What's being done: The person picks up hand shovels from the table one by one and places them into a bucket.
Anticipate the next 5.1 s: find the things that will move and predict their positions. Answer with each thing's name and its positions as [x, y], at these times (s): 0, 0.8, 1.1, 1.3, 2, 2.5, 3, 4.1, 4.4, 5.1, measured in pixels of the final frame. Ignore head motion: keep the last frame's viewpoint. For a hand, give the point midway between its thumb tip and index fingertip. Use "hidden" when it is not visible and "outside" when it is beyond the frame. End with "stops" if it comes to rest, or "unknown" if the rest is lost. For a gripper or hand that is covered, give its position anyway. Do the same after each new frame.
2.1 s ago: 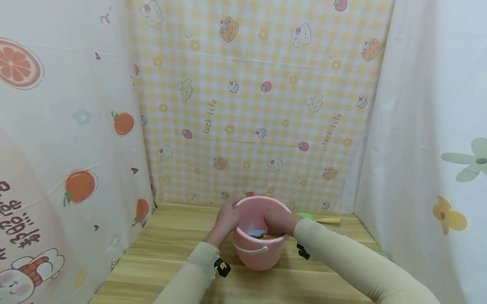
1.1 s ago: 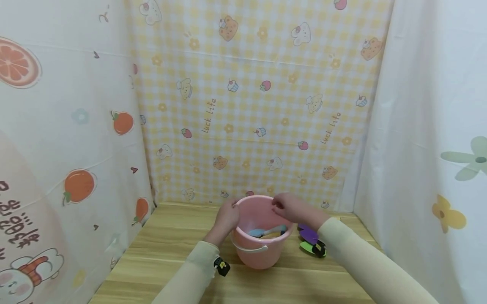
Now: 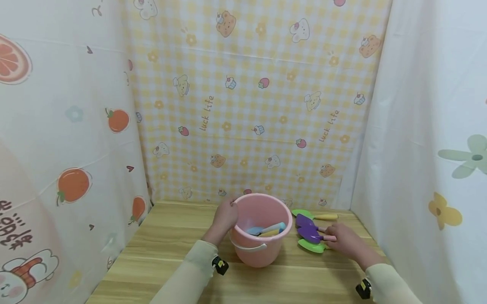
green shovel with yellow handle: [323, 247] [325, 247] [325, 247] [325, 247] [325, 247] [325, 249] [324, 249] [320, 241] [317, 234] [317, 224]
right hand: [323, 242] [328, 252] [324, 250] [324, 249] [324, 249] [325, 250] [323, 253] [316, 244] [315, 239] [316, 228]

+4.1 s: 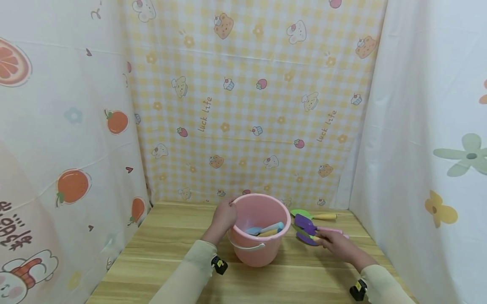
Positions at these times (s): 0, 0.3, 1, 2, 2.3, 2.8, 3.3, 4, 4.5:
green shovel with yellow handle: [317, 240] [314, 232] [314, 222] [311, 215] [309, 214] [305, 214] [297, 211] [287, 210] [277, 212]
right hand: [314, 243] [313, 238] [314, 228] [313, 221] [312, 220] [309, 220] [303, 217] [292, 215] [279, 217]

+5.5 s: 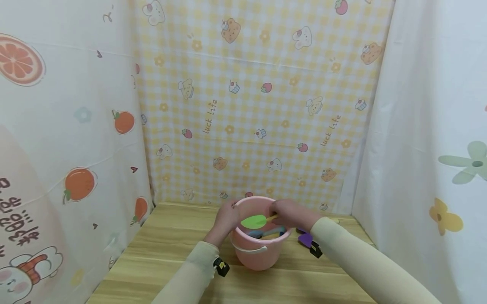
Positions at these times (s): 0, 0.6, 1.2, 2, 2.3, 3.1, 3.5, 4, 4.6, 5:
green shovel with yellow handle: [267, 220] [264, 226] stops
pointed purple shovel with pink handle: [309, 241] [309, 241] [309, 241] [309, 241] [309, 241] [309, 241] [309, 241] [309, 241] [324, 242] [325, 242]
right hand: [270, 224] [265, 230] [265, 230] [269, 228] [268, 228] [273, 211] [297, 214] [322, 232] [325, 243] [324, 246]

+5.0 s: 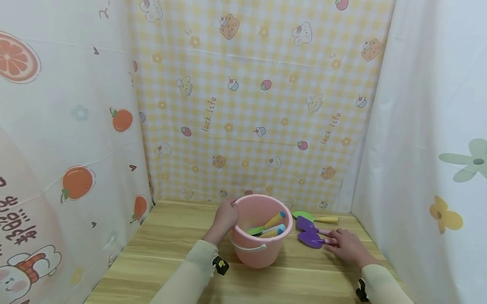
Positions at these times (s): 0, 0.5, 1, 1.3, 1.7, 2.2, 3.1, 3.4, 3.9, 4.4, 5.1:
pointed purple shovel with pink handle: [323, 241] [324, 242] [325, 242] [325, 242] [324, 243] [324, 243] [320, 236] [317, 230] [313, 215] [303, 206] [291, 204]
right hand: [324, 244] [324, 245] [325, 247] [325, 247] [324, 246] [322, 246] [319, 242] [317, 235] [314, 221] [305, 212] [293, 208]

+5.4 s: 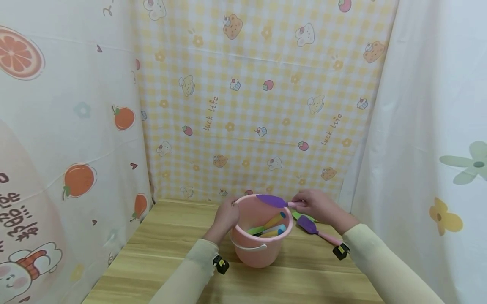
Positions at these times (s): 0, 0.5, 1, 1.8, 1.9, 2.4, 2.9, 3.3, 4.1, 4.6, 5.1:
pointed purple shovel with pink handle: [287, 204] [280, 207] [274, 209] [266, 214] [265, 215] [264, 217] [263, 221] stops
right hand: [289, 208] [281, 211] [275, 212] [266, 216] [266, 216] [264, 218] [263, 220] [263, 220] [264, 219] [264, 218] [263, 205]

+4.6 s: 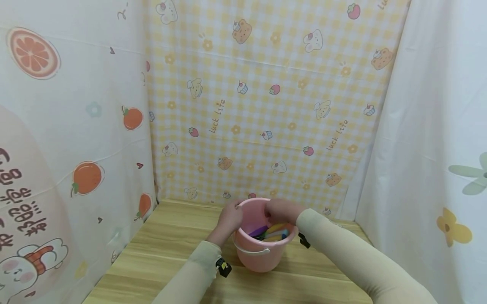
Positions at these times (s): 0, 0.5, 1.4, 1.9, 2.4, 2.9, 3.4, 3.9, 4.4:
narrow purple shovel with pink handle: [318, 232] [318, 232] [318, 232] [318, 232] [318, 232] [318, 232] [318, 232] [329, 241] [329, 241]
right hand: [268, 221] [267, 209] [290, 205] [305, 212] [316, 220] [324, 233] [323, 240] [323, 244] [323, 245]

